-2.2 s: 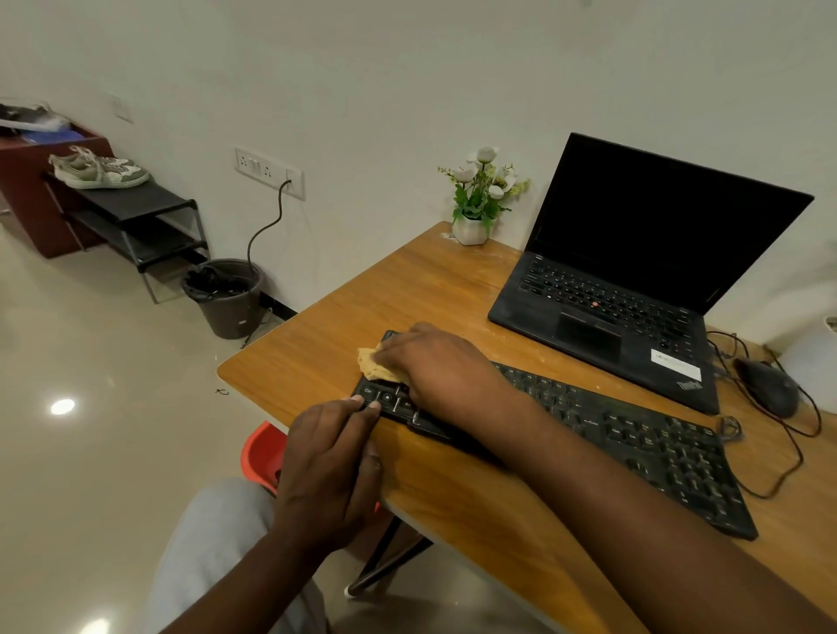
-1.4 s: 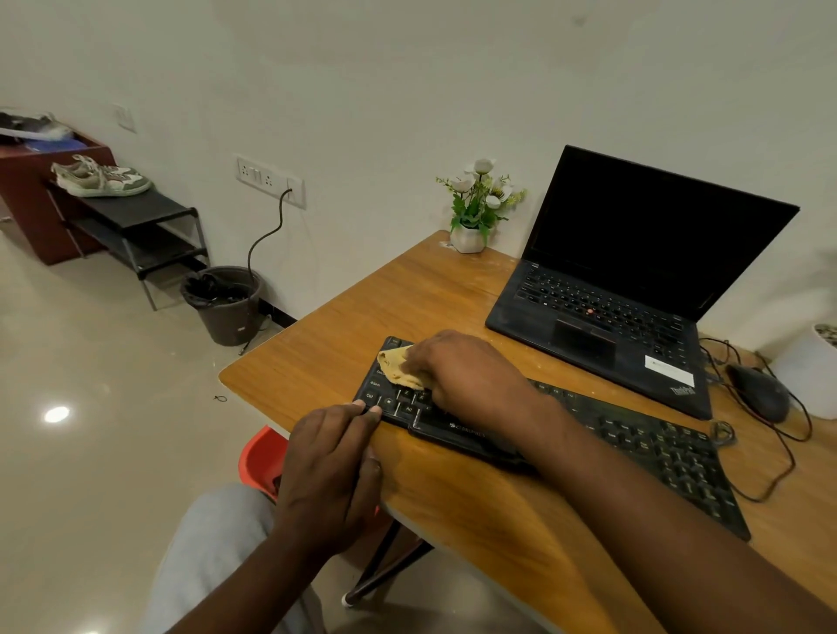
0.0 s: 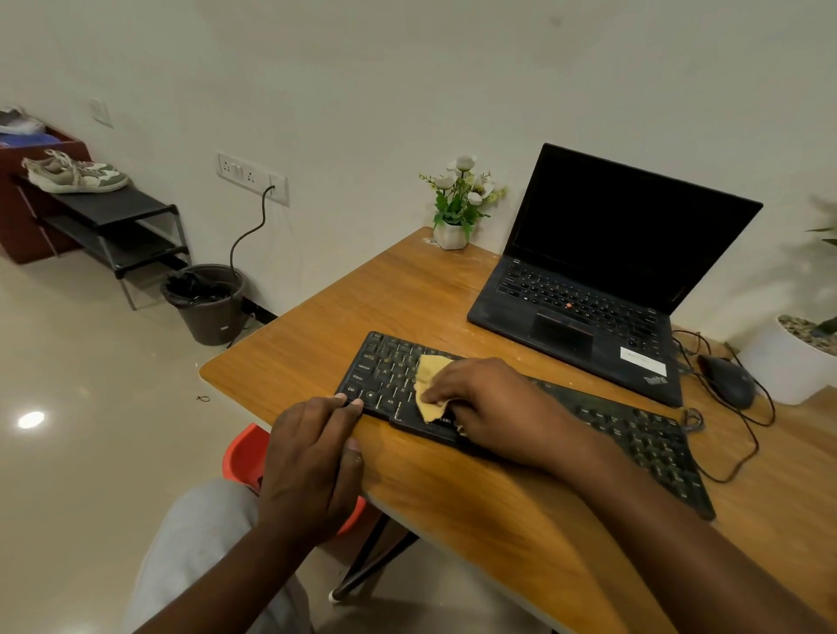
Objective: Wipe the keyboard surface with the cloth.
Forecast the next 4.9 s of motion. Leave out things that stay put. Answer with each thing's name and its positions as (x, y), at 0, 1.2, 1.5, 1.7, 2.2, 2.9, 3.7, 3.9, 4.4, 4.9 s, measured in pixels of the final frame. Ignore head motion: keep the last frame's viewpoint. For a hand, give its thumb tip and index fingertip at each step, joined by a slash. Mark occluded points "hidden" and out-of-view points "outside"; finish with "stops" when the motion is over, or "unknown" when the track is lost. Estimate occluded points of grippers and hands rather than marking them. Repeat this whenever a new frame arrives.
yellow cloth: (432, 386) (434, 384) (487, 399) (542, 404) (499, 418) (519, 426) (639, 495) (657, 507) (741, 610) (741, 526)
left hand: (352, 439)/(355, 408) (353, 438)/(355, 409) (351, 437)/(354, 408) (352, 437)/(353, 408) (352, 438)/(353, 410) (352, 439)/(354, 409) (366, 443)/(365, 413) (457, 478)/(458, 429) (733, 537)/(698, 540) (724, 455)/(705, 487)
right hand: (454, 400)/(421, 390) (458, 394)/(431, 384) (512, 418)/(494, 413) (570, 418)/(553, 416) (518, 434)/(487, 419) (544, 431)/(507, 425) (662, 486)/(628, 453) (678, 495)/(649, 456) (750, 574)/(710, 529) outside

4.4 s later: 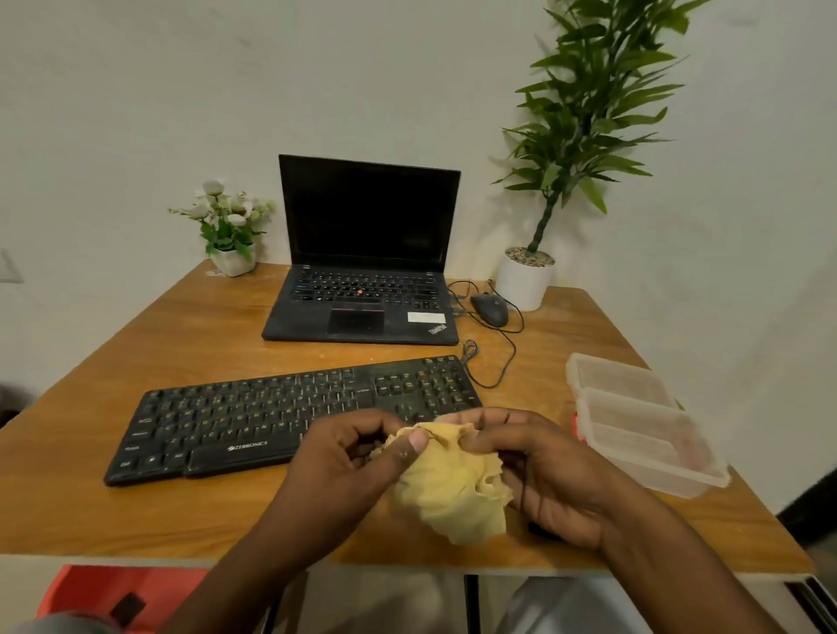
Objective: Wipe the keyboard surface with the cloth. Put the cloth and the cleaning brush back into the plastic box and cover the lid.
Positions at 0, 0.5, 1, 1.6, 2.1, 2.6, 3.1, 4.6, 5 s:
yellow cloth: (449, 480) (432, 422) (479, 462) (472, 485) (468, 497) stops
black external keyboard: (303, 413) (303, 413) (303, 413) (303, 413) (303, 413) (303, 413) (315, 407) (364, 371) (364, 369)
left hand: (429, 432)/(420, 445) (414, 376)/(420, 403) (445, 405)/(446, 432) (452, 458)/(450, 414) (444, 486)/(443, 474) (361, 432)/(366, 445) (204, 415)/(192, 395) (245, 347)/(241, 338) (246, 347)/(242, 341)
right hand: (462, 450)/(435, 432) (500, 437)/(504, 381) (519, 458)/(512, 457) (500, 465)/(492, 461) (499, 475)/(491, 464) (467, 422)/(460, 406) (435, 387)/(439, 363) (482, 363)/(495, 368) (478, 364)/(490, 370)

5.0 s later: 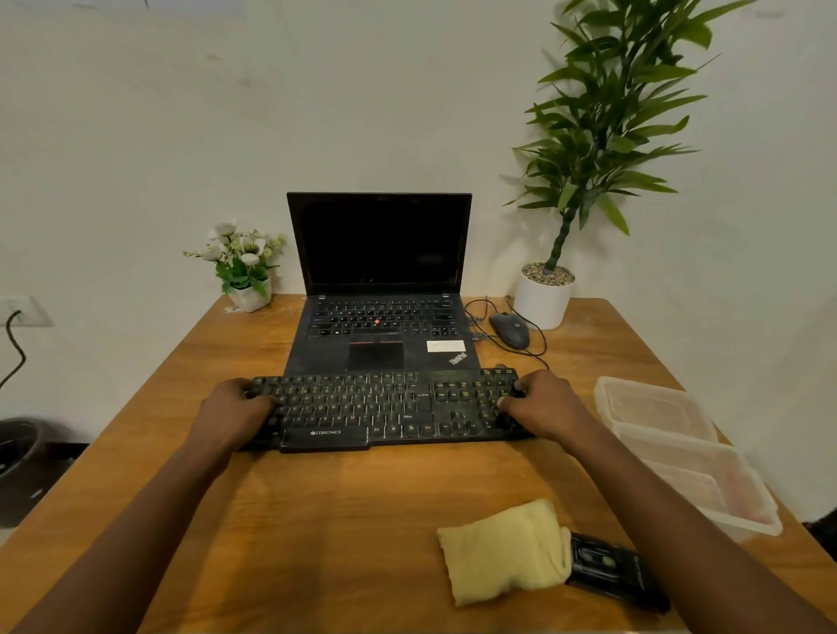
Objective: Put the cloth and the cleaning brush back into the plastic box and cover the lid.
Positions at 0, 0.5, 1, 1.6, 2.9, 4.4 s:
yellow cloth: (505, 550) (505, 550) (505, 550) (500, 552) (707, 428) (683, 477)
left hand: (268, 398)/(264, 390) (276, 402)/(265, 393) (324, 413)/(306, 384) (472, 545)/(465, 486) (666, 425)/(665, 415) (645, 446)/(647, 438)
right hand: (502, 399)/(515, 405) (506, 408)/(516, 410) (501, 405)/(508, 382) (518, 543)/(518, 483) (740, 427)/(741, 417) (715, 461)/(704, 435)

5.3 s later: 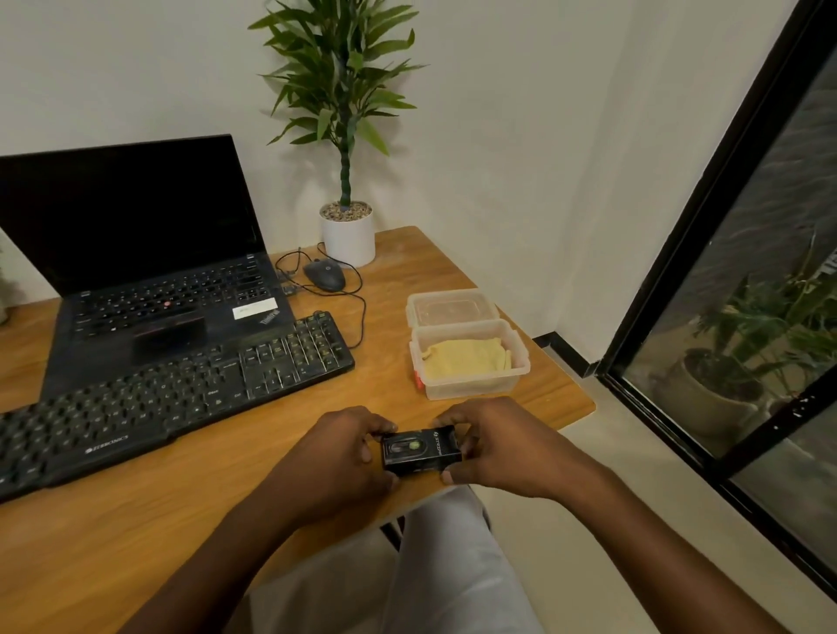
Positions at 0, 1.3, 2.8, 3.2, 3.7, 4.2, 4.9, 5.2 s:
small black cleaning brush case: (421, 450) (467, 352) stops
clear plastic lid: (451, 309) (451, 309) (455, 281) (467, 334) (468, 343) (468, 350) stops
left hand: (400, 477)/(399, 418) (445, 373)/(443, 332) (407, 279)/(392, 262) (418, 345)/(406, 324) (420, 351)/(408, 333) (423, 361)/(411, 348) (421, 363)/(420, 361) (420, 360)/(418, 357)
right hand: (444, 476)/(433, 432) (489, 364)/(476, 328) (507, 278)/(511, 270) (517, 332)/(524, 318) (515, 340)/(523, 328) (519, 350)/(523, 338) (516, 347)/(511, 348) (516, 348)/(514, 351)

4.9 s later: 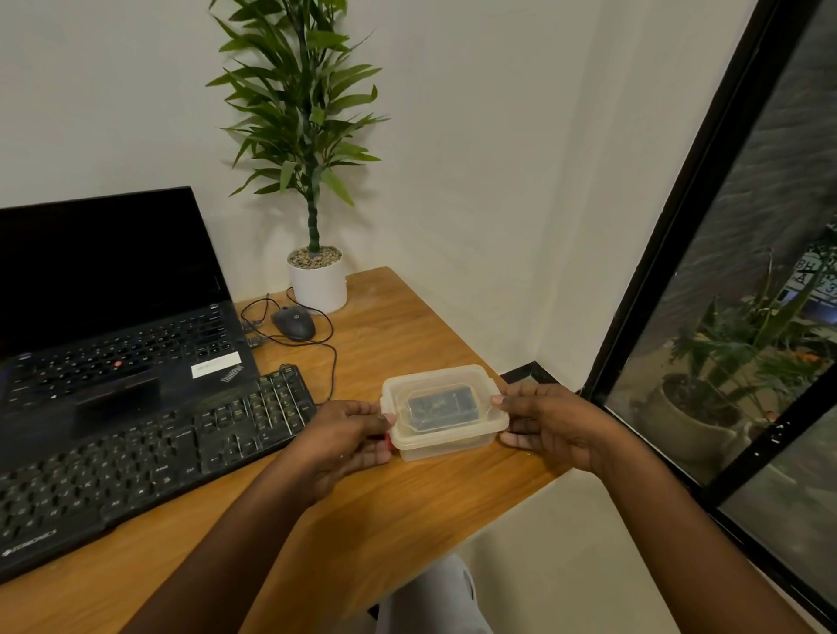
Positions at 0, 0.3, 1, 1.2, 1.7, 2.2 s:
small black cleaning brush case: (442, 408) (442, 408) (438, 385) (427, 362) (435, 362) (436, 367)
clear plastic box with red clips: (445, 426) (445, 426) (439, 400) (428, 373) (439, 370) (440, 373)
clear plastic lid: (443, 404) (443, 405) (441, 382) (430, 359) (439, 362) (439, 366)
left hand: (393, 423)/(392, 419) (391, 420)/(389, 416) (375, 382)/(391, 394) (370, 337)/(385, 335) (393, 332)/(404, 321) (392, 332)/(398, 322)
right hand: (492, 399)/(488, 399) (492, 401)/(491, 403) (486, 385)/(493, 391) (472, 379)/(475, 389) (452, 395)/(450, 400) (453, 390)/(452, 405)

